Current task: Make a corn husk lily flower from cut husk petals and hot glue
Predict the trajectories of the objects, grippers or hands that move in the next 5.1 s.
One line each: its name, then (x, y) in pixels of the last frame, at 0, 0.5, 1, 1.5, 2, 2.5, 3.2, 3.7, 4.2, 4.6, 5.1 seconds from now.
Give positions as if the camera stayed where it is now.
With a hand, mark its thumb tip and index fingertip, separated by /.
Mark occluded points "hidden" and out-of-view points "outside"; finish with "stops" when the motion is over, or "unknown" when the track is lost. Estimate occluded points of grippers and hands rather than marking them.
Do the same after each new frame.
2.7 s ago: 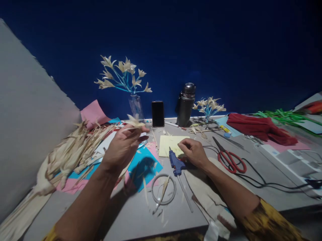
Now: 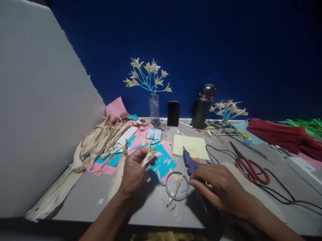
small corn husk lily flower: (150, 156) (159, 160) (167, 165) (161, 156) (158, 154) (167, 155) (156, 153) (155, 138) (150, 141) (147, 140) (145, 141)
left hand: (156, 154)/(151, 158) (166, 163)/(160, 166) (169, 167)/(162, 165) (167, 158)/(161, 160) (165, 154)/(161, 158) (175, 156)/(171, 159) (162, 156)/(159, 159) (163, 144)/(161, 146) (156, 146)/(152, 149) (151, 146)/(148, 148) (148, 148)/(145, 150)
right hand: (193, 181)/(194, 187) (190, 193)/(191, 202) (187, 187)/(188, 195) (192, 177)/(193, 184) (201, 175)/(203, 184) (195, 170)/(195, 177) (197, 170)/(196, 174) (231, 154)/(231, 160) (230, 150)/(231, 157) (225, 158)/(225, 165) (218, 160)/(219, 168)

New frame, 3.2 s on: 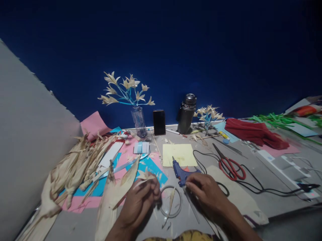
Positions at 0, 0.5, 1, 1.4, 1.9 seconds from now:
small corn husk lily flower: (146, 177) (144, 162) (139, 164) (135, 162) (133, 165)
left hand: (153, 181)/(150, 184) (152, 167)/(151, 168) (145, 169)/(142, 172) (140, 169)/(137, 171) (137, 173)/(134, 174)
right hand: (188, 183)/(188, 187) (216, 160)/(217, 165) (215, 155)/(216, 161) (211, 165)/(212, 171) (206, 169)/(207, 175)

